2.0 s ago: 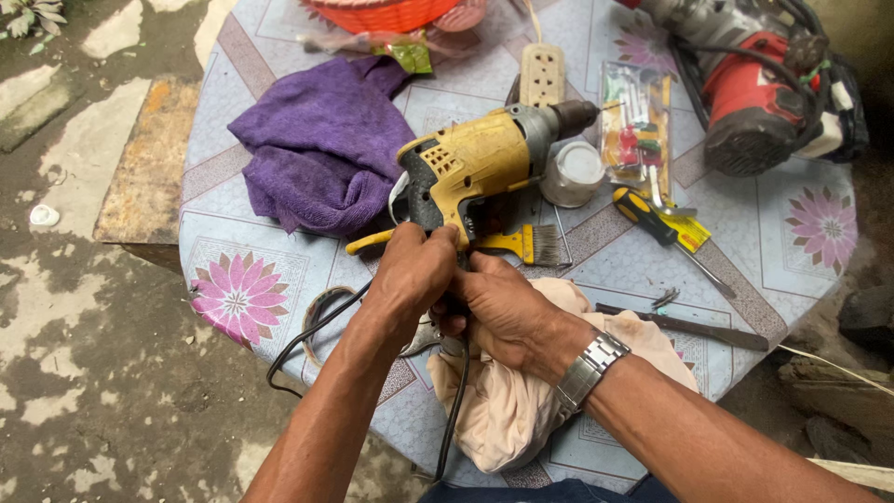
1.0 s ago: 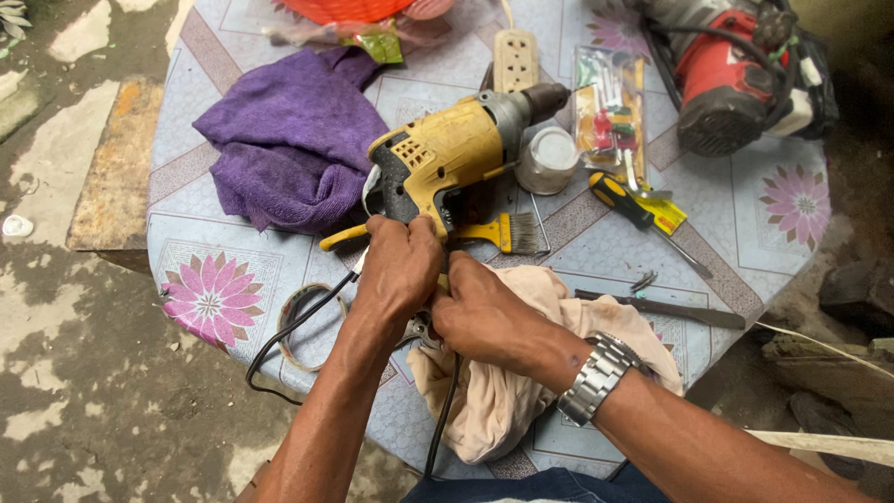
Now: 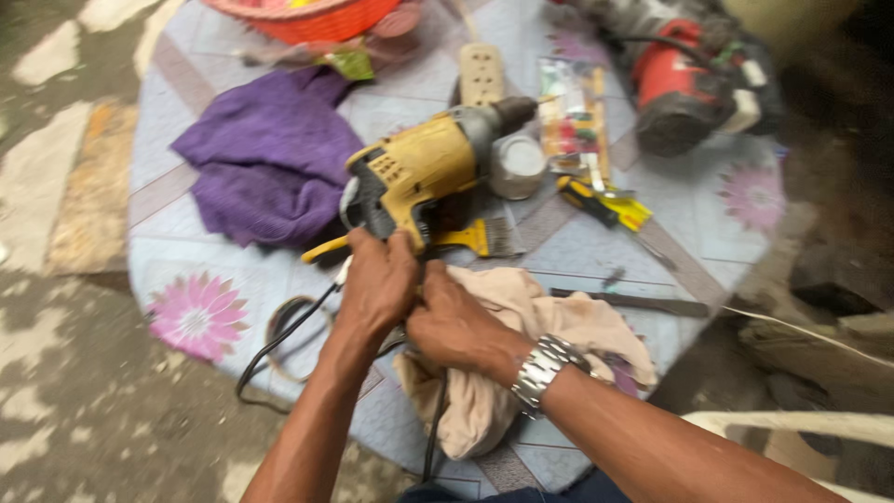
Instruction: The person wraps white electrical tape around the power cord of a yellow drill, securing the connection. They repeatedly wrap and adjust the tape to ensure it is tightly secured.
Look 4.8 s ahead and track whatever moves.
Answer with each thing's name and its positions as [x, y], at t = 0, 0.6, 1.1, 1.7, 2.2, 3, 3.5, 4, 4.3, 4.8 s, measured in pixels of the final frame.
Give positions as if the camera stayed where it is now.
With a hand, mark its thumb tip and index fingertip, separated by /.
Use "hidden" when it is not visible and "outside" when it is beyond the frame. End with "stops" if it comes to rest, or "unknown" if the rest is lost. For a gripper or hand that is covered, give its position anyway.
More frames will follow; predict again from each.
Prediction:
yellow electric drill: [412, 170] [404, 136] [405, 137] [427, 149] [416, 142] [426, 138] stops
left hand: [400, 228]/[374, 244] [379, 200]/[356, 219] [395, 192]/[361, 207] [407, 203]/[380, 219] [371, 167]/[406, 210] [378, 181]/[363, 202] [355, 170]/[376, 217] [380, 199]/[344, 207] [370, 222]/[367, 216] [389, 255]/[366, 213]
right hand: [416, 308]/[428, 287] [394, 280]/[394, 262] [374, 261]/[369, 222] [373, 275]/[381, 247] [361, 241]/[366, 250] [377, 262]/[385, 233] [364, 232]/[383, 233] [368, 242]/[391, 239] [362, 252]/[377, 231] [368, 240]/[368, 243]

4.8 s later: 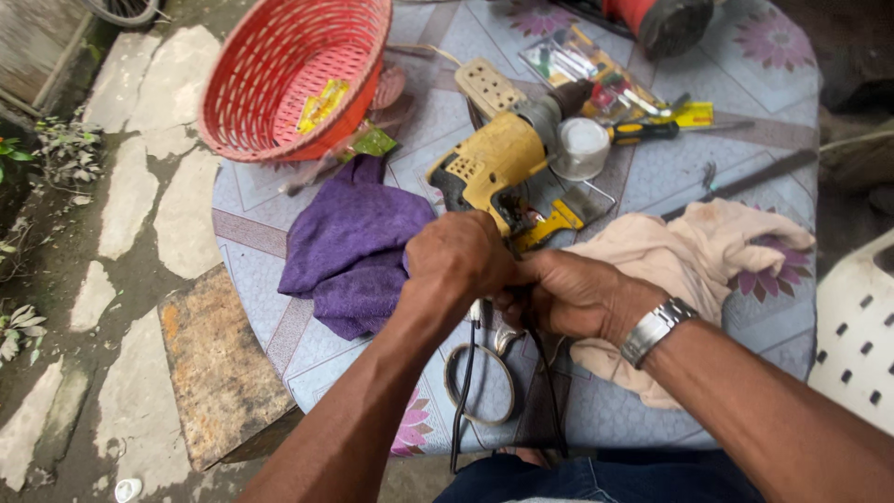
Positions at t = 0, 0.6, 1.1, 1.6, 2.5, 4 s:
yellow electric drill: [492, 158] [513, 162] [519, 154] [524, 147] [514, 137] [508, 151]
small white plastic cup: [580, 147] [580, 147] [580, 147] [580, 147] [646, 104] [412, 156]
purple cloth: [355, 247] [355, 247] [355, 247] [355, 247] [355, 247] [321, 229]
left hand: [524, 273]/[474, 256] [518, 245]/[501, 249] [513, 240]/[484, 243] [509, 231]/[490, 227] [616, 161]/[613, 113] [293, 222]/[299, 188]
right hand: [496, 274]/[495, 277] [507, 263]/[506, 273] [507, 261]/[497, 265] [512, 243]/[519, 261] [511, 242]/[516, 254] [509, 233]/[508, 249]

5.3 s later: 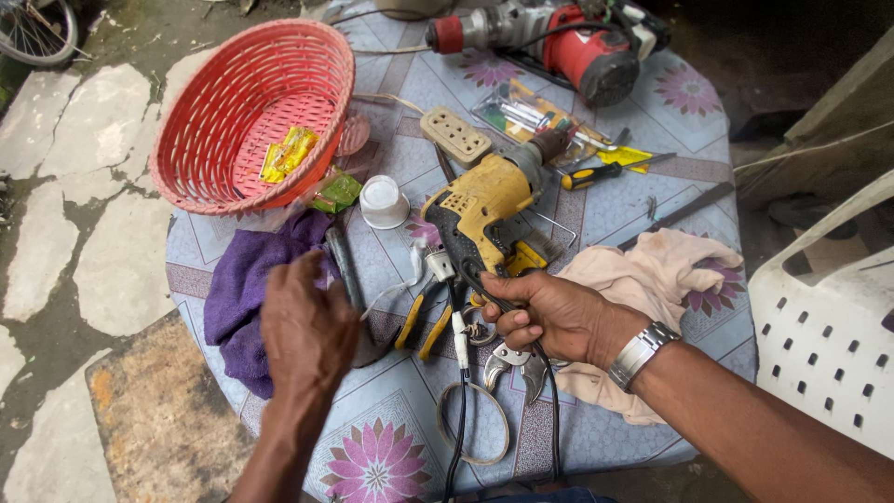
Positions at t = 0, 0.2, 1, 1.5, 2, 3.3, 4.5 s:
crumpled white strip: [391, 291] [343, 306] [382, 307] stops
left hand: [330, 277]/[318, 258] [435, 287]/[442, 289] [465, 276]/[468, 285] [487, 264]/[459, 291] [477, 278]/[460, 284] [474, 265]/[458, 275] [455, 263]/[460, 285]
right hand: [489, 278]/[492, 292] [488, 278]/[484, 291] [490, 282]/[472, 307] [480, 296]/[483, 312] [499, 314]/[479, 314] [483, 301]/[496, 320] [481, 279]/[485, 309]

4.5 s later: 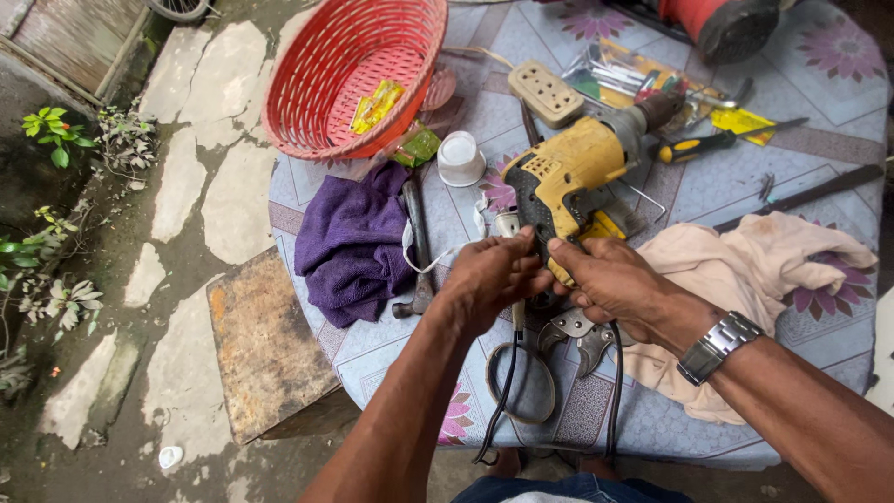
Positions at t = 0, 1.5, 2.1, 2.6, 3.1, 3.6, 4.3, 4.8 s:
left hand: [526, 226]/[529, 250] [547, 216]/[565, 245] [551, 217]/[555, 248] [552, 214]/[558, 246] [548, 209]/[561, 236] [550, 214]/[563, 242] stops
right hand: [552, 245]/[552, 277] [561, 244]/[552, 271] [599, 250]/[579, 280] [601, 305]/[576, 296] [578, 244]/[555, 275] [574, 250]/[559, 281] [567, 257]/[563, 279] [559, 247]/[559, 274]

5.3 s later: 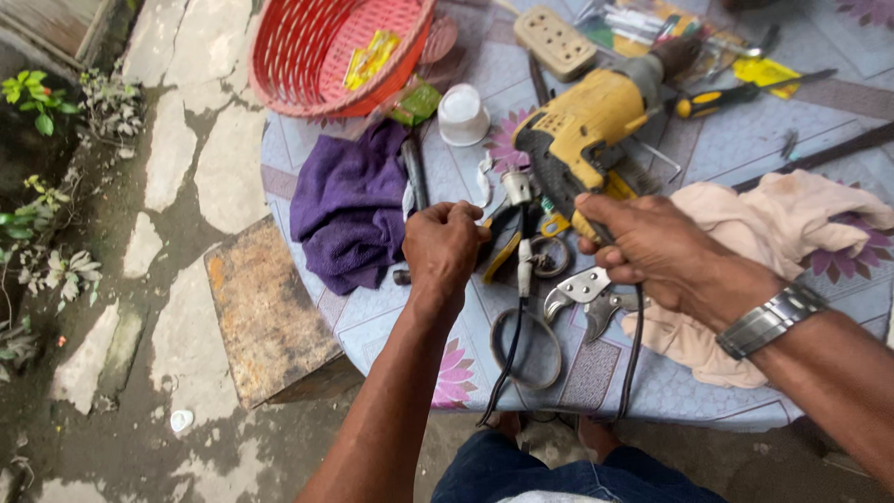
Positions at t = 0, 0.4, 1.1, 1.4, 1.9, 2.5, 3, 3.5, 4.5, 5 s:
white tape roll: [527, 349] [527, 349] [527, 349] [527, 349] [538, 351] [508, 253] [519, 220] [532, 240] [534, 233] [527, 209]
black power cord with white plug: [525, 268] [518, 266] [448, 231] [412, 215] [430, 234] stops
left hand: [465, 211]/[476, 216] [493, 253]/[494, 256] [457, 245]/[453, 253] [426, 225]/[421, 233] [517, 311]/[500, 330] [521, 277]/[516, 277] [523, 252]/[536, 245] [507, 233]/[522, 261] [498, 214]/[522, 239] [482, 204]/[507, 196]
right hand: [582, 200]/[581, 224] [582, 193]/[583, 220] [588, 198]/[588, 221] [593, 202]/[597, 225] [593, 198]/[593, 228] [587, 200]/[585, 232] [582, 198]/[572, 224] [580, 199]/[568, 228] [582, 200]/[560, 231] [578, 197]/[554, 233]

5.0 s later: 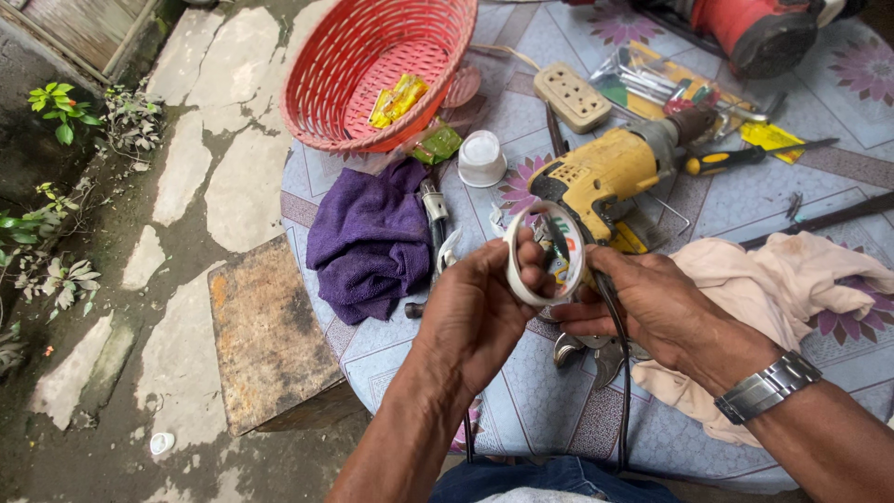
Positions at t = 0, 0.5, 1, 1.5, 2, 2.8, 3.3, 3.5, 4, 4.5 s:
white tape roll: [543, 253] [520, 207] [528, 201] [535, 199] [513, 235] [561, 293] [567, 302] [570, 277] [547, 206] [543, 199]
left hand: [502, 245]/[527, 240] [493, 196]/[507, 210] [551, 206]/[537, 213] [488, 187]/[517, 180] [429, 190]/[476, 183] [515, 302]/[528, 302] [591, 295]/[591, 302] [560, 265]/[579, 268] [542, 242]/[556, 178] [513, 218]/[537, 181]
right hand: [591, 246]/[566, 277] [587, 249]/[577, 279] [587, 246]/[579, 275] [586, 247]/[579, 274] [586, 249]/[577, 281] [587, 239]/[568, 267] [577, 241]/[565, 266] [579, 246]/[555, 266] [565, 247]/[559, 272] [565, 249]/[564, 276]

